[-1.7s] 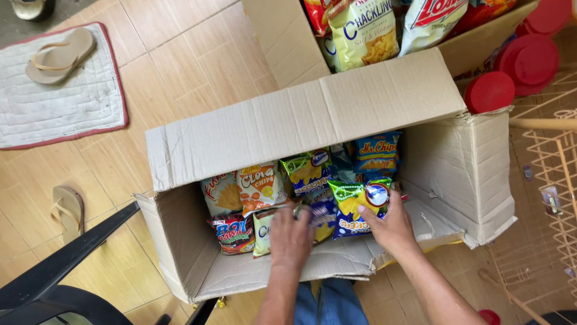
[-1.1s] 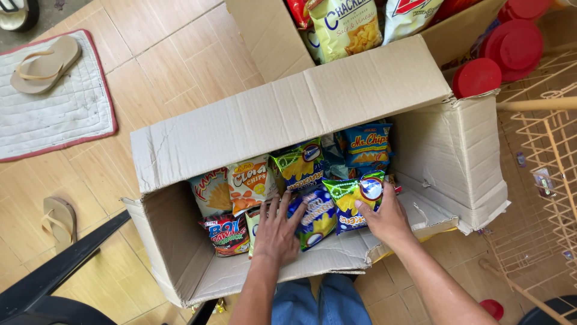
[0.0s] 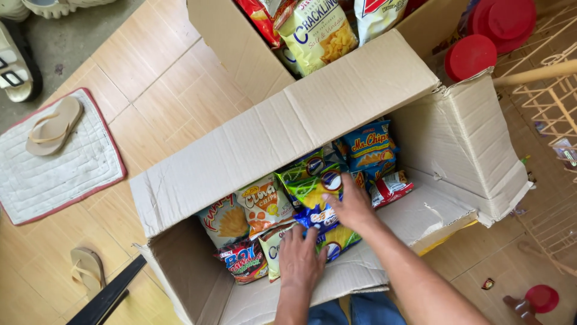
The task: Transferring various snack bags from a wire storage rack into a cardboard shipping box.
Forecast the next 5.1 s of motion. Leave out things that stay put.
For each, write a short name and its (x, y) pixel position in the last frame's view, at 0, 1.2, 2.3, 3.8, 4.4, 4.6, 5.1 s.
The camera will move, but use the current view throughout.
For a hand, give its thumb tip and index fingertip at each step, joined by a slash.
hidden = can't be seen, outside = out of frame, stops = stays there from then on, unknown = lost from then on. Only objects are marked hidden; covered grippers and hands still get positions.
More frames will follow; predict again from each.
green and blue snack bag: (317, 199) (297, 233) stops
left hand: (326, 249)/(315, 230) (352, 173)/(324, 139) unknown
right hand: (324, 196)/(341, 176) (413, 164)/(435, 109) unknown

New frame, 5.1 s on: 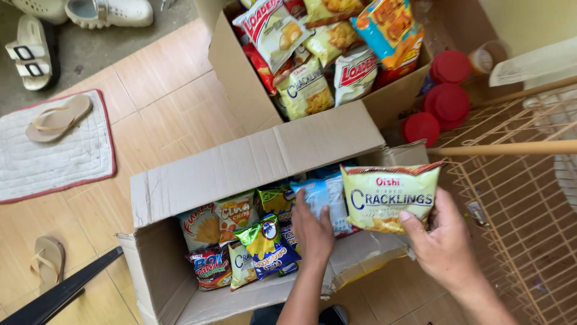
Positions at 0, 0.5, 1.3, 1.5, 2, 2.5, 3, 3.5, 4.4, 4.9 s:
light blue and white snack bag: (325, 202) (317, 187) (325, 187) (326, 187) (318, 187) stops
yellow Cracklings bag: (389, 198) (352, 208) (349, 176) (353, 175) (349, 178) stops
left hand: (325, 208)/(299, 189) (314, 188)/(299, 174) (319, 208)/(327, 189) (316, 206)/(323, 188) (337, 190)/(323, 172) outside unknown
right hand: (404, 214)/(413, 184) (362, 215)/(368, 200) (353, 188)/(362, 175) (349, 194)/(354, 175) (354, 184)/(367, 169) outside unknown

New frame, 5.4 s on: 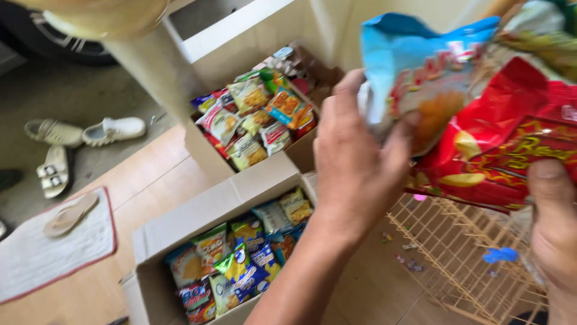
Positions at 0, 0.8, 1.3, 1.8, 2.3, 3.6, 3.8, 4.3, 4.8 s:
blue Funky snack bag: (426, 81) (258, 226) (280, 238) (279, 234) (284, 239) (293, 258) stops
red Bread Pan bag: (505, 144) (279, 206) (295, 220) (301, 230) (304, 230) (308, 233) stops
left hand: (411, 118)/(362, 73) (265, 232)/(247, 229) (286, 245)/(270, 243) (287, 245)/(271, 237) (290, 255)/(290, 243) (296, 201)/(286, 188) (333, 176)/(320, 154) outside outside
right hand: (512, 153)/(512, 118) (287, 202)/(287, 199) (300, 219)/(300, 215) (308, 228)/(308, 224) (311, 230)/(315, 224) (301, 196)/(304, 182) (341, 168)/(350, 150) outside outside

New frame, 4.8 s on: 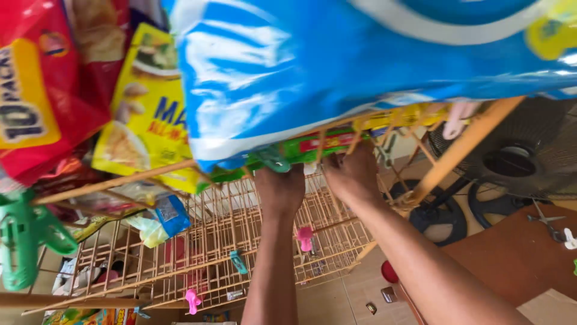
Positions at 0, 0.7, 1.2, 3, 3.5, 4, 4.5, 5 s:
left hand: (297, 155)/(281, 139) (311, 159)/(297, 148) (299, 158)/(294, 146) outside outside outside outside outside
right hand: (322, 151)/(331, 149) (348, 158)/(348, 152) (334, 155)/(356, 141) unknown

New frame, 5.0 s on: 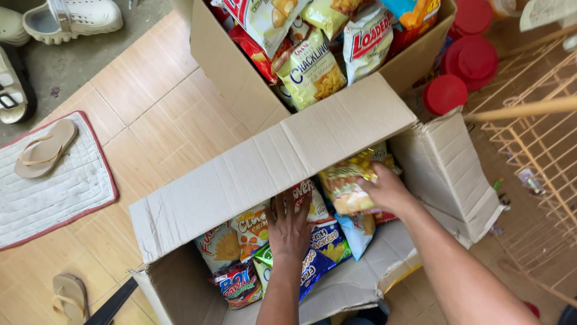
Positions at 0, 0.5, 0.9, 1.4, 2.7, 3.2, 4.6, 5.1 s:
gold Crispy Patata bag: (350, 183) (333, 178) (332, 172) (332, 187) stops
left hand: (312, 222)/(307, 190) (311, 221)/(310, 192) (324, 203)/(307, 188) unknown
right hand: (356, 179)/(360, 171) (327, 199)/(327, 179) (330, 193)/(333, 174) unknown

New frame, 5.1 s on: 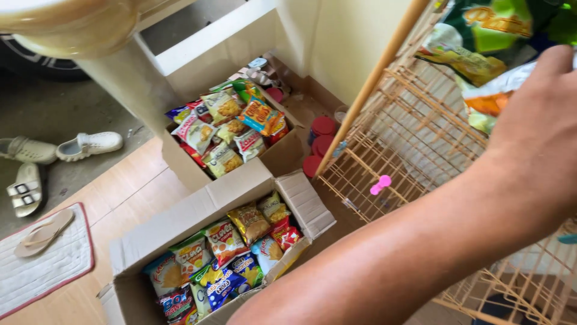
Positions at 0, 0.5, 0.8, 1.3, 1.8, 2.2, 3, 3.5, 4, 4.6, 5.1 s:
orange-label Clover Chips bag: (500, 93) (257, 117) (192, 195) (236, 254) (233, 256) (234, 262) (234, 264) (228, 259) hidden hidden hidden
yellow Cracklings bag: hidden (344, 139) (239, 164) (245, 214) (262, 232) (269, 235) (266, 253) (262, 246) (249, 232) hidden hidden
left hand: outside (236, 135)/(234, 124) (180, 209)/(177, 203) (231, 262)/(228, 261) (235, 263)/(228, 251) (239, 272)/(240, 248) (239, 276)/(241, 260) (235, 264)/(230, 247) (250, 169)/(234, 149) (523, 73)/(525, 42) (505, 68)/(492, 12)

